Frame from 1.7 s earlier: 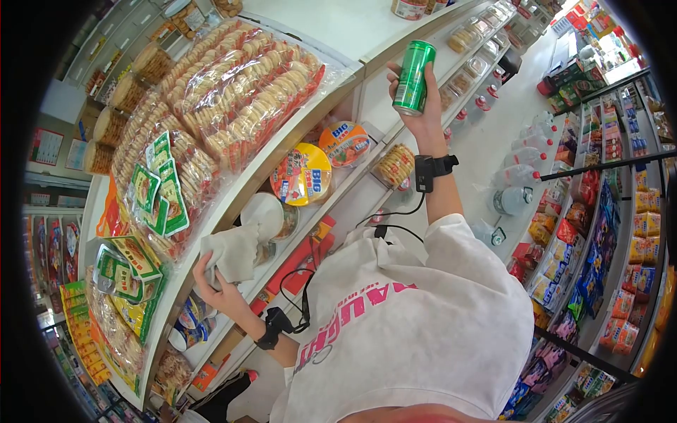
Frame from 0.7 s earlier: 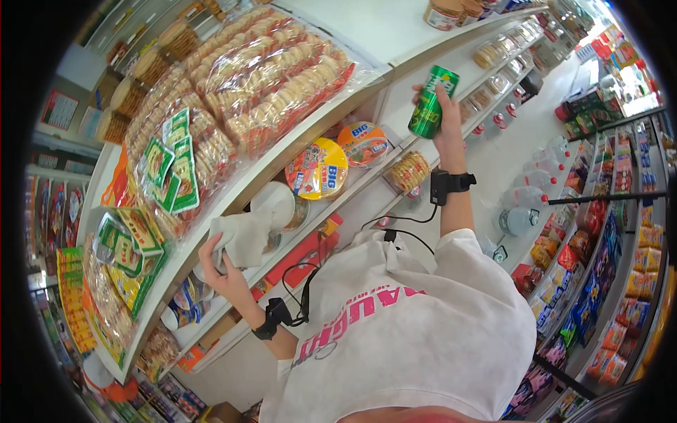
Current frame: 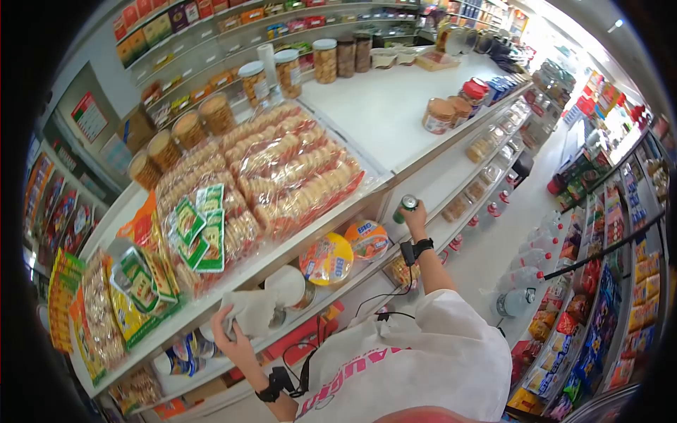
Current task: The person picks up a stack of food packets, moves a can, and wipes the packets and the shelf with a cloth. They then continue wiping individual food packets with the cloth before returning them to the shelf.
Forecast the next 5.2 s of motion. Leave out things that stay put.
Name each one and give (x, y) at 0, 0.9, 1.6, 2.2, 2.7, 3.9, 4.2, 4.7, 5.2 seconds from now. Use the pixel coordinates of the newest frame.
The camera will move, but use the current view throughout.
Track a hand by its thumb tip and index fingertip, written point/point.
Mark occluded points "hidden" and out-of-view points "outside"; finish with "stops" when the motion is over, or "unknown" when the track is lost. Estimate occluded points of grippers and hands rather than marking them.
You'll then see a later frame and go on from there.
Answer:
grey cleaning cloth: (250, 313) (276, 313) (260, 308) (221, 315) (446, 339) (588, 208) (591, 173) (582, 139) (562, 112)
left hand: (235, 325)/(230, 310) (262, 326)/(245, 307) (246, 328)/(241, 314) (220, 340)/(227, 335) (452, 361)/(455, 345) (586, 204)/(585, 204) (590, 171)/(588, 171) (581, 136)/(580, 137) (562, 113)/(560, 113)
right hand: (400, 208)/(412, 203) (421, 202)/(429, 198) (261, 268)/(251, 247) (263, 279)/(258, 265) (451, 357)/(455, 334) (591, 207)/(592, 205) (594, 174)/(594, 171) (583, 140)/(584, 139) (566, 110)/(564, 113)

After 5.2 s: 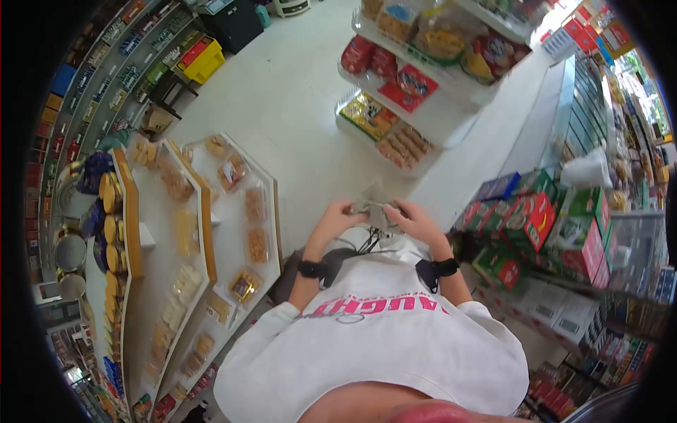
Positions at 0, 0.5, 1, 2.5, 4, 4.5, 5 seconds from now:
grey cleaning cloth: (373, 209) (290, 43) outside outside outside outside (272, 1)
left hand: (366, 217)/(363, 212) (285, 42)/(286, 47) outside outside outside outside outside
right hand: (386, 211)/(387, 208) (295, 37)/(289, 36) outside outside outside outside outside/(273, 5)

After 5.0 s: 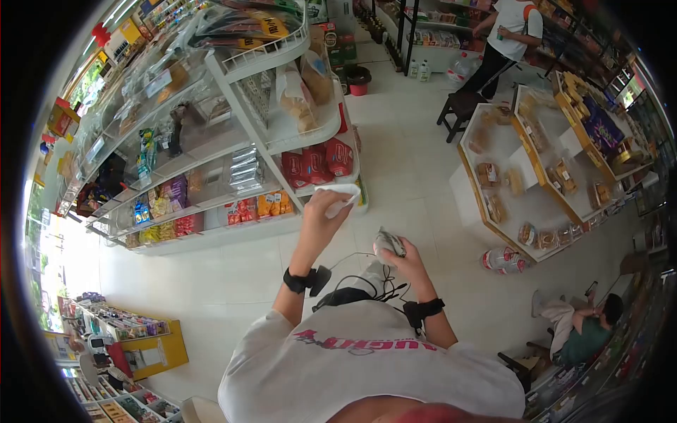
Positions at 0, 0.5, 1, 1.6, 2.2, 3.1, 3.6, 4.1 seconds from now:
grey cleaning cloth: (388, 245) (475, 93) (475, 40) (458, 14) (452, 8) (464, 4) (502, 19) (532, 29)
white paper tissue: (338, 198) (443, 45) (460, 9) outside (477, 7) hidden hidden hidden
left hand: (348, 206)/(348, 193) (439, 50)/(437, 47) (450, 10)/(448, 7) (439, 1)/outside (452, 5)/(454, 6) (463, 3)/(465, 5) (502, 18)/(501, 20) (531, 27)/(532, 28)
right hand: (384, 251)/(390, 239) (470, 92)/(472, 93) (472, 37)/(476, 41) (454, 11)/(459, 16) (453, 8)/(456, 13) (467, 4)/(467, 7) (505, 18)/(505, 21) (534, 29)/(537, 32)

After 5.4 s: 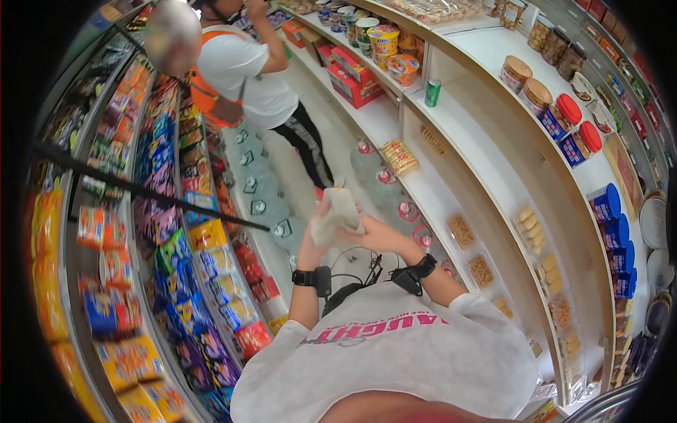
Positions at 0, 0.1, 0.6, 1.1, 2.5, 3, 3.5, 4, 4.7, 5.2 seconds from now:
grey cleaning cloth: (338, 215) (328, 191) (375, 103) (318, 92) (333, 11) outside outside outside outside outside
left hand: (325, 199)/(347, 197) (319, 183)/(332, 180) (273, 112)/(280, 115) (275, 83)/(280, 88) outside outside outside outside outside outside
right hand: (341, 230)/(336, 221) (333, 203)/(332, 189) (376, 100)/(377, 102) (318, 87)/(320, 90) (335, 6)/(343, 11) outside outside outside outside outside

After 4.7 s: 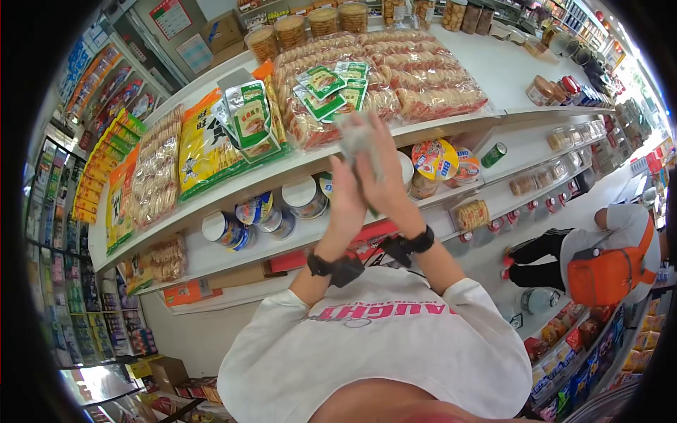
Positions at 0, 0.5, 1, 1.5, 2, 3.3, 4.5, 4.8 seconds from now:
grey cleaning cloth: (358, 137) (397, 157) (396, 140) (358, 171) (309, 199) (403, 121) (316, 121) (321, 135)
green and white food packet: (362, 182) (361, 149) (386, 156) (345, 174) (294, 189) (356, 82) (349, 82) (349, 82)
green and white food packet: (251, 116) (251, 116) (251, 116) (251, 116) (251, 116) (251, 116) (248, 109) (292, 133)
left hand: (333, 164)/(359, 142) (361, 137)/(335, 107) (389, 154)/(394, 144) (326, 143)/(344, 144) (267, 174)/(280, 170) (346, 107)/(352, 88) (253, 116)/(243, 113) (278, 135)/(274, 134)
right hand: (358, 157)/(357, 122) (373, 169)/(378, 151) (397, 154)/(403, 123) (375, 161)/(370, 153) (306, 200)/(308, 192) (404, 125)/(406, 117) (324, 122)/(325, 111) (310, 137)/(306, 133)

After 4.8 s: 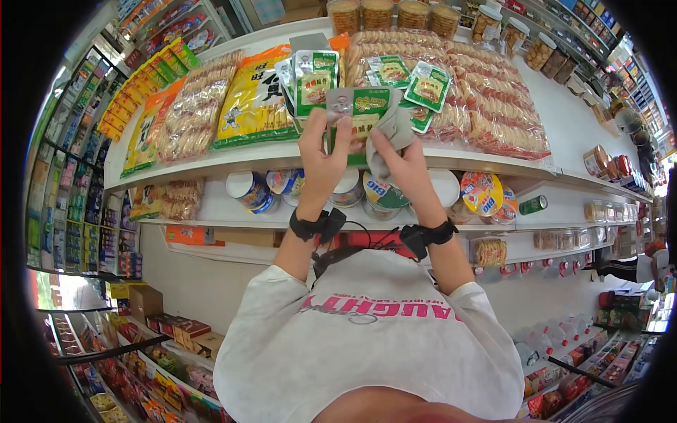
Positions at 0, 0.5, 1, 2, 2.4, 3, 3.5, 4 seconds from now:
grey cleaning cloth: (390, 135) (331, 166) (313, 152) (402, 186) (451, 184) (435, 191) (364, 198) (365, 184)
green and white food packet: (360, 122) (336, 144) (329, 215) (393, 191) (424, 187) (393, 180) (348, 157) (337, 169)
left hand: (347, 120)/(343, 117) (315, 158)/(336, 146) (306, 175)/(337, 169) (364, 171)/(403, 164) (411, 171)/(428, 175) (368, 155)/(392, 155) (341, 176)/(349, 166) (330, 167)/(337, 169)
right hand: (380, 134)/(375, 127) (326, 170)/(330, 138) (309, 157)/(310, 138) (394, 207)/(401, 174) (448, 188)/(453, 157) (441, 190)/(429, 173) (368, 203)/(360, 162) (354, 189)/(357, 181)

